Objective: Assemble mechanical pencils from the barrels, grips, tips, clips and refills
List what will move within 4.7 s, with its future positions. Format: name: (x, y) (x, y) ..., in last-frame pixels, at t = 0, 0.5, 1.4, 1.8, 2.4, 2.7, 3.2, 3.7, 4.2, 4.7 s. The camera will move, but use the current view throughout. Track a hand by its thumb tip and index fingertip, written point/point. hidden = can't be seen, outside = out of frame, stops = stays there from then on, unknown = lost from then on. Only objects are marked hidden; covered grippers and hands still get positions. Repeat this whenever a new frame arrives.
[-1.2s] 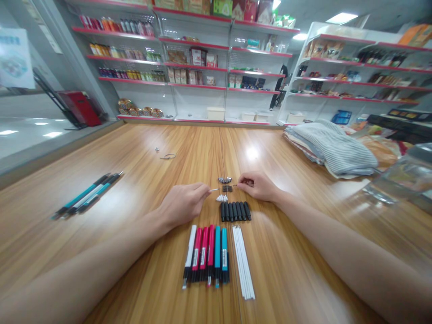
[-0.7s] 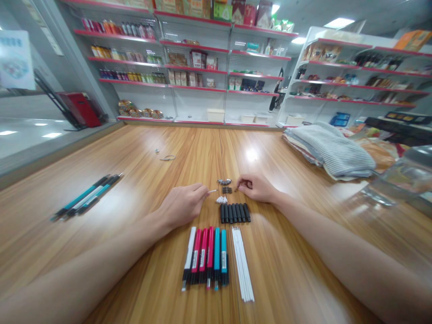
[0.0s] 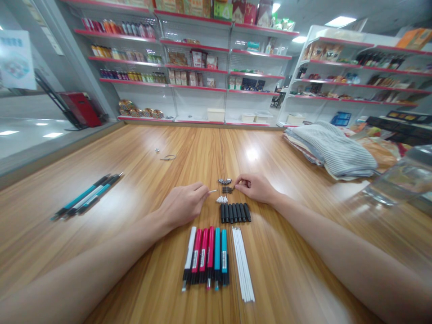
white refill: (213, 191) (214, 191) hidden hidden hidden hidden (219, 194) (225, 185) (235, 188) (266, 251)
left hand: (208, 195)/(203, 199) (207, 196)/(216, 190) (211, 200)/(221, 190) (209, 202)/(223, 191) (210, 202)/(222, 191) (211, 202)/(221, 192) (213, 198)/(210, 199) (210, 195)/(207, 197) (208, 195)/(206, 198) (207, 194)/(203, 199)
right hand: (238, 187)/(236, 186) (235, 187)/(235, 187) (236, 191)/(233, 188) (234, 192)/(233, 188) (234, 193)/(233, 188) (235, 191)/(234, 187) (226, 193)/(226, 195) (239, 179)/(243, 185) (251, 181)/(256, 184) (261, 221)/(269, 222)

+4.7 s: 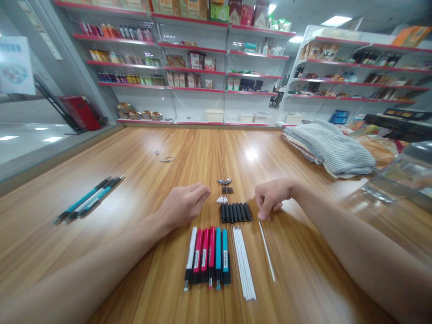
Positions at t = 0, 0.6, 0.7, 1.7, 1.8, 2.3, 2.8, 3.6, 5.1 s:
white refill: (267, 250) (262, 254) (260, 255) (254, 257) (254, 257) (258, 254) (255, 260) (251, 264) (250, 263)
right hand: (261, 220)/(269, 221) (262, 238)/(279, 236) (264, 240)/(279, 239) (259, 241)/(275, 241) (259, 241)/(275, 241) (258, 251)/(275, 248) (257, 259)/(275, 249) (256, 265)/(277, 254) (254, 180)/(243, 180)

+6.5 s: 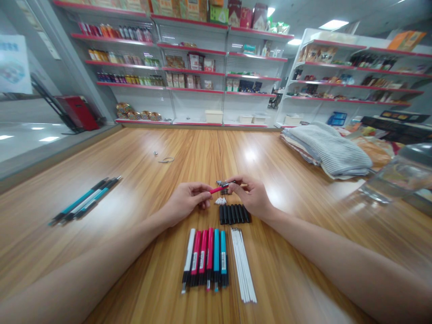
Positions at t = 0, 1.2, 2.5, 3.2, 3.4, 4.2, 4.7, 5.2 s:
pink pen barrel: (219, 189) (234, 188) (232, 189) (182, 220) (169, 252) (178, 258) (181, 258) (182, 258)
left hand: (213, 193)/(214, 194) (211, 198)/(210, 200) (213, 198)/(216, 194) (186, 209)/(183, 214) (176, 237)/(178, 237) (190, 231)/(185, 233) (193, 230)/(187, 234) (194, 227)/(189, 231)
right hand: (230, 186)/(227, 183) (239, 180)/(238, 184) (237, 181)/(235, 185) (237, 185)/(230, 185) (237, 186)/(230, 188) stops

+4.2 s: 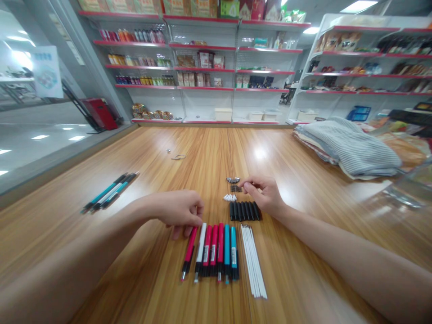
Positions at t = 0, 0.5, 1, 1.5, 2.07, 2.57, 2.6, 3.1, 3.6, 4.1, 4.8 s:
teal pen with black grip: (117, 190) (117, 190) (117, 190) (117, 190) (115, 192) (114, 193) (113, 193) (150, 189) (149, 181) (175, 191) (179, 190)
bunch of teal and white pens: (107, 193) (107, 193) (107, 193) (107, 193) (107, 193) (103, 196) (103, 196) (143, 193) (140, 183) (166, 191) (163, 190)
left hand: (201, 225)/(196, 227) (204, 225)/(198, 228) (205, 222)/(200, 225) (193, 264)/(194, 274) (178, 220)/(171, 224) unknown

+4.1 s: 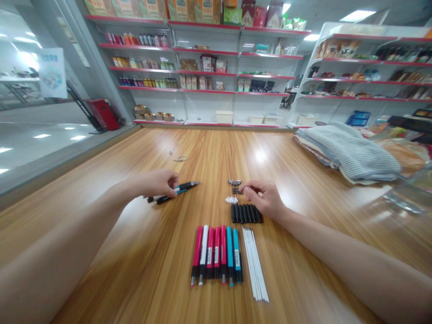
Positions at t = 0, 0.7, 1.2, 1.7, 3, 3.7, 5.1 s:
teal pen with black grip: (177, 192) (181, 191) (225, 191) (223, 184) (225, 186) (225, 189) (222, 190)
left hand: (175, 195)/(174, 190) (180, 194)/(177, 194) (217, 196)/(218, 196) (209, 187)/(209, 185) (209, 186)/(206, 195) (215, 195)/(214, 190) (213, 192)/(209, 197)
right hand: (246, 190)/(241, 192) (246, 189)/(240, 191) (241, 192)/(243, 198) (248, 181)/(256, 196) (248, 179)/(255, 194) (247, 180)/(255, 195) (244, 184)/(247, 197)

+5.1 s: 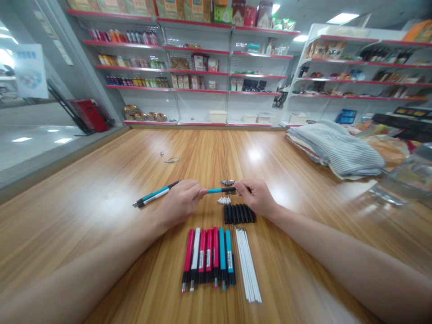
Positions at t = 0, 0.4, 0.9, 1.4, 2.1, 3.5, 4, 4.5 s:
teal pen with black grip: (213, 191) (209, 188) (208, 185) (206, 185) (205, 185) (202, 183) (200, 184) (204, 186)
left hand: (205, 193)/(202, 199) (201, 190)/(200, 198) (200, 186)/(198, 196) (198, 184)/(197, 196) (198, 184)/(196, 196) (195, 182)/(193, 195) (193, 183)/(191, 196) (196, 187)/(195, 195)
right hand: (237, 184)/(241, 197) (242, 177)/(242, 181) (240, 172)/(238, 172) (237, 176)/(233, 174) (238, 179)/(233, 177) unknown

